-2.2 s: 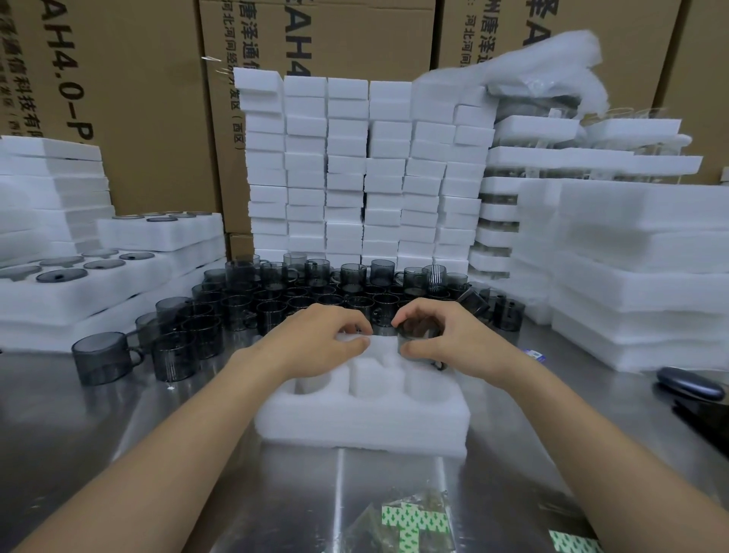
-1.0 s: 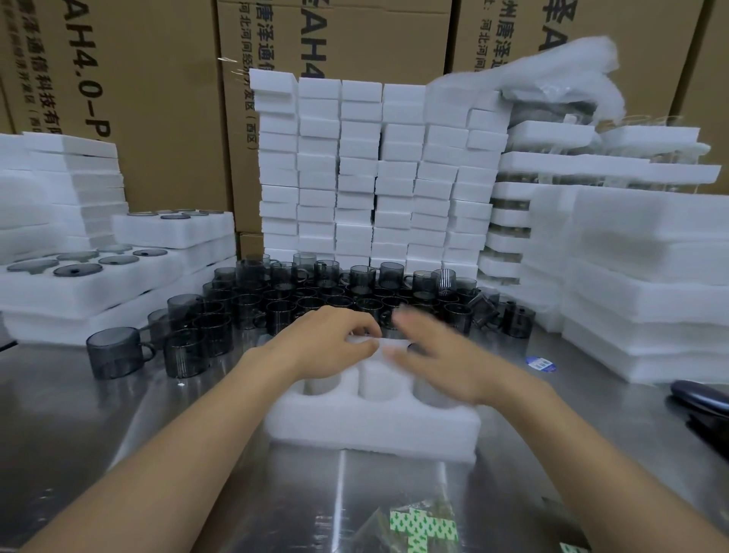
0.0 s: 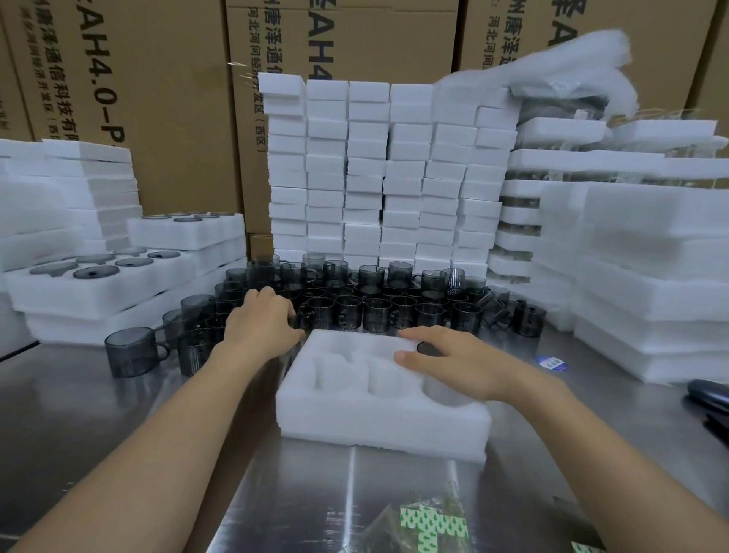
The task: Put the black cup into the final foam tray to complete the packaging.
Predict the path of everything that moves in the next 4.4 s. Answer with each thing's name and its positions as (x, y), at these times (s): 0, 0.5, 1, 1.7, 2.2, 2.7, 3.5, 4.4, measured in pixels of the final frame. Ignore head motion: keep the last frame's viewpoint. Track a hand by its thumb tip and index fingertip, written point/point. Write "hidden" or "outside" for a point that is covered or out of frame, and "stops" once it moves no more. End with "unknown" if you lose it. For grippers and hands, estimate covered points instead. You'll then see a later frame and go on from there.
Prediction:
white foam tray: (384, 393) (389, 367) (388, 370) (400, 357) stops
black glass cup: (428, 349) (443, 329) stops
black glass cup: hidden (312, 303) (349, 310) (368, 303) (388, 264) (377, 242) (392, 270) (416, 274)
left hand: (302, 328)/(292, 312) (312, 295)/(302, 301) (373, 321)/(349, 297) (379, 328)/(374, 283) (381, 285)/(371, 234) (393, 265)/(375, 239) (394, 267)/(393, 273) (419, 299)/(421, 278)
right hand: (399, 351)/(397, 329) (435, 333)/(429, 312) (431, 368)/(405, 335) (428, 319)/(426, 302) (408, 312)/(422, 246) (405, 317)/(411, 257) (405, 309)/(419, 269) (437, 276)/(400, 304)

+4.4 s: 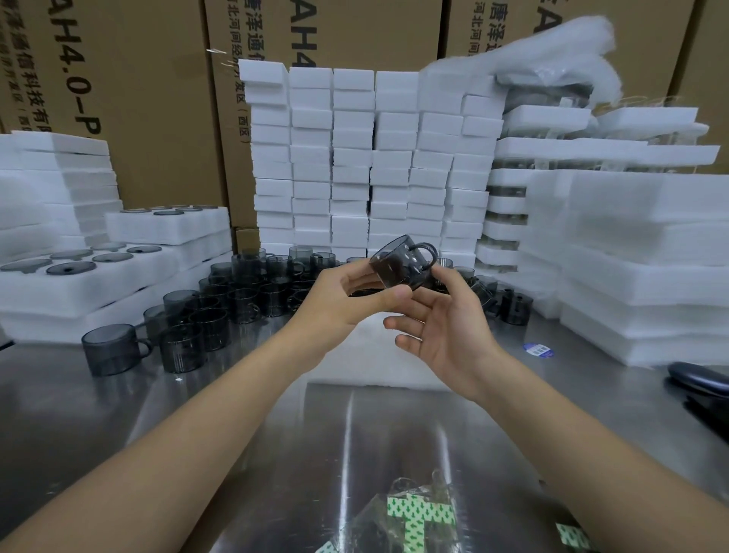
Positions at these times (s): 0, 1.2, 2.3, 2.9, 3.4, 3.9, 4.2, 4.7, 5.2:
black glass cup: (401, 263) (395, 270) (380, 284) (432, 259) (403, 272) (349, 282) (360, 287) (436, 294) (434, 326)
left hand: (405, 289)/(407, 268) (377, 253)/(387, 261) (378, 256)/(385, 276) (348, 255)/(360, 251) (394, 285)/(395, 255) (366, 286)/(342, 265) (392, 303)/(349, 274) (386, 318)/(385, 295) (382, 327)/(378, 329)
right hand: (423, 265)/(386, 294) (413, 267)/(375, 285) (403, 267)/(375, 291) (454, 256)/(431, 273) (431, 256)/(387, 283) (432, 274)/(423, 282) (390, 292)/(385, 287) (453, 291)/(434, 292) (441, 322)/(421, 310)

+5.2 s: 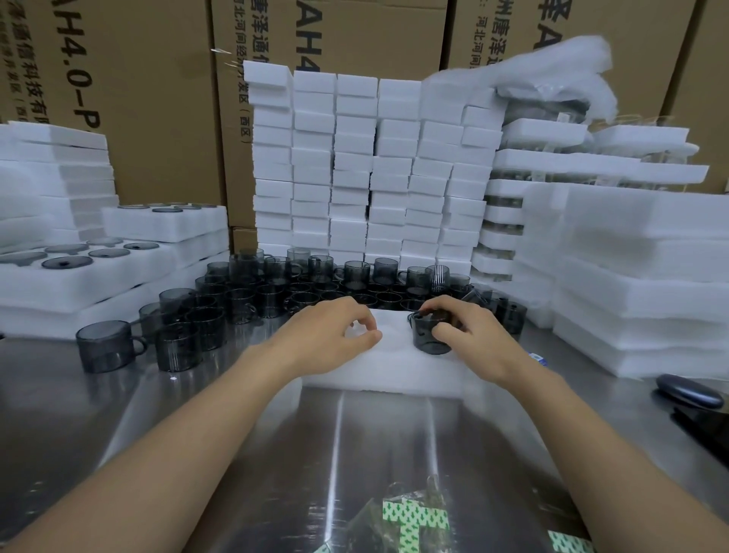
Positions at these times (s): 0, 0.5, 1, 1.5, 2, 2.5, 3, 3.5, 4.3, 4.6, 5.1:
black glass cup: (432, 332) (434, 339) (422, 344) (428, 345) stops
black glass cup: hidden hidden hidden hidden hidden (287, 316) (339, 200) (335, 191) (345, 211) (363, 229) (402, 265)
left hand: (380, 332)/(375, 334) (380, 332)/(375, 336) (381, 332)/(376, 334) (316, 289)/(328, 285) (295, 328)/(303, 296) (299, 316)/(294, 312) (341, 229)/(301, 173) (343, 221)/(306, 177) (327, 216)/(371, 241) (342, 223)/(379, 251) (374, 252)/(389, 269)
right hand: (439, 328)/(419, 316) (431, 290)/(416, 288) (392, 332)/(388, 315) (465, 299)/(466, 291) (454, 349)/(458, 338) (454, 347)/(455, 342) (453, 350)/(452, 344) (451, 350)/(453, 344) (453, 352)/(453, 345) (474, 277)/(466, 282) (403, 288)/(420, 271)

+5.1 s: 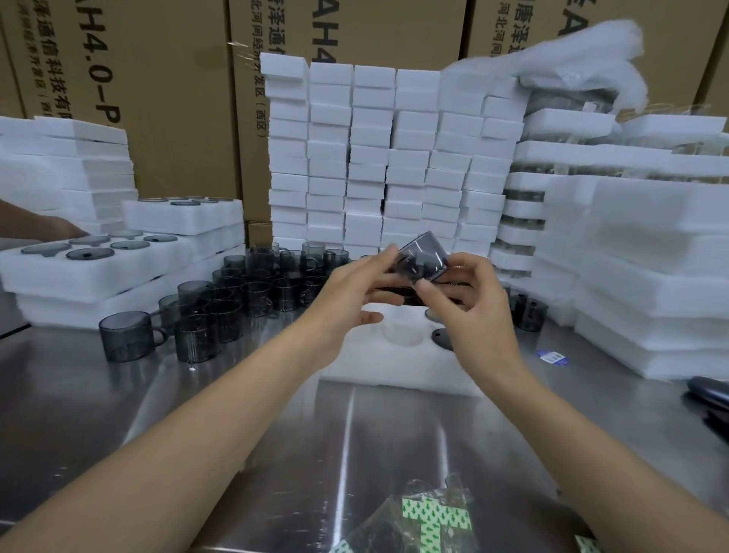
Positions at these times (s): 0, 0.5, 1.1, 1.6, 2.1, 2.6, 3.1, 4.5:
white foam tray: (400, 349) (400, 349) (400, 349) (400, 349) (400, 349) (391, 371) stops
black glass cup: (421, 259) (420, 265) (413, 273) (411, 276) (326, 246) (376, 277) (393, 315) (400, 324)
left hand: (393, 245)/(407, 263) (398, 248)/(403, 251) (403, 250)/(406, 238) (408, 261)/(412, 253) (305, 235)/(322, 237) (374, 262)/(371, 255) (418, 304)/(382, 297) (308, 281)/(321, 267)
right hand: (423, 282)/(440, 265) (433, 268)/(419, 274) (438, 258)/(401, 290) (434, 259)/(407, 301) (453, 287)/(451, 295) (428, 345)/(453, 356) (421, 345)/(442, 357) (434, 360)/(440, 365)

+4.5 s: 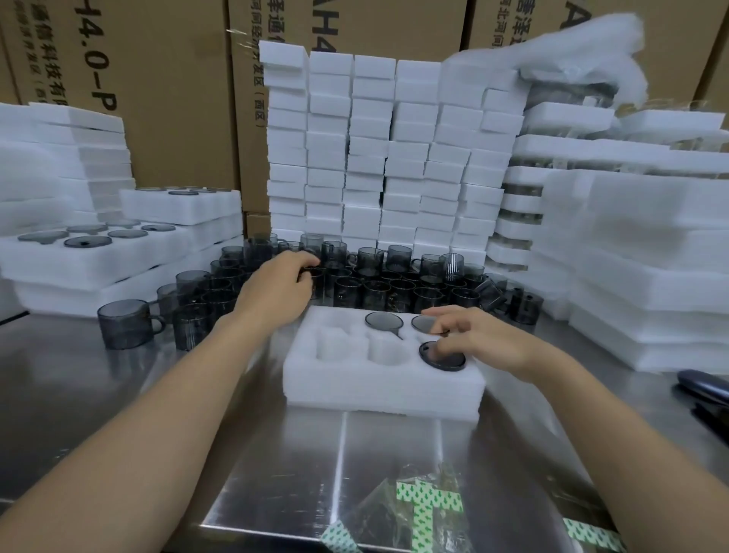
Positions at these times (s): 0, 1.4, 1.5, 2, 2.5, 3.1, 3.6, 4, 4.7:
white foam tray: (384, 361) (393, 350) stops
black glass cup: hidden hidden hidden hidden hidden (301, 303) (318, 249) (397, 247) (390, 229)
left hand: (306, 272)/(319, 258) (284, 304)/(285, 287) (286, 302)/(286, 284) (279, 303)/(272, 269) (283, 298)/(274, 290) (315, 315)/(300, 279) (334, 265)/(313, 230) (414, 266)/(384, 221) (374, 213)/(420, 245)
right hand: (430, 351)/(436, 355) (438, 337)/(441, 346) (437, 337)/(440, 346) (437, 337)/(436, 346) (436, 336)/(437, 346) (435, 334)/(432, 339) (440, 321)/(431, 323) (423, 284)/(418, 258) (401, 306)/(394, 245)

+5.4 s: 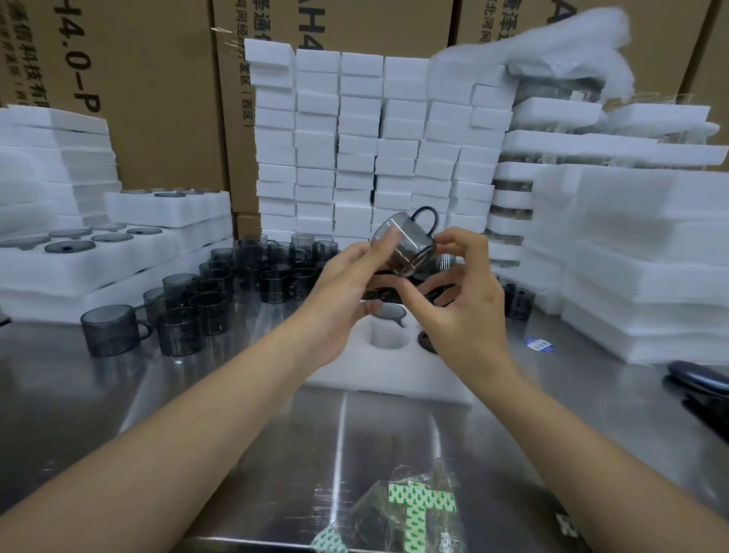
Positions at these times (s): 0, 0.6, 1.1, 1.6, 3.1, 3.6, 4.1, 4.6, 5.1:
black glass cup: (403, 243) (402, 243) (393, 250) (385, 253) (343, 297) (339, 298) (343, 306) (349, 312) (343, 308)
left hand: (392, 222)/(403, 248) (377, 220)/(392, 230) (378, 223)/(395, 244) (372, 220)/(397, 247) (347, 309)/(350, 282) (350, 308)/(350, 276) (359, 310)/(356, 293) (385, 325)/(372, 302) (274, 311)/(264, 301)
right hand: (395, 280)/(438, 237) (400, 263)/(414, 251) (401, 261)/(393, 263) (411, 247)/(378, 272) (418, 315)/(417, 317) (417, 315)/(416, 320) (417, 315)/(416, 321) (417, 316)/(416, 322) (419, 317)/(421, 330)

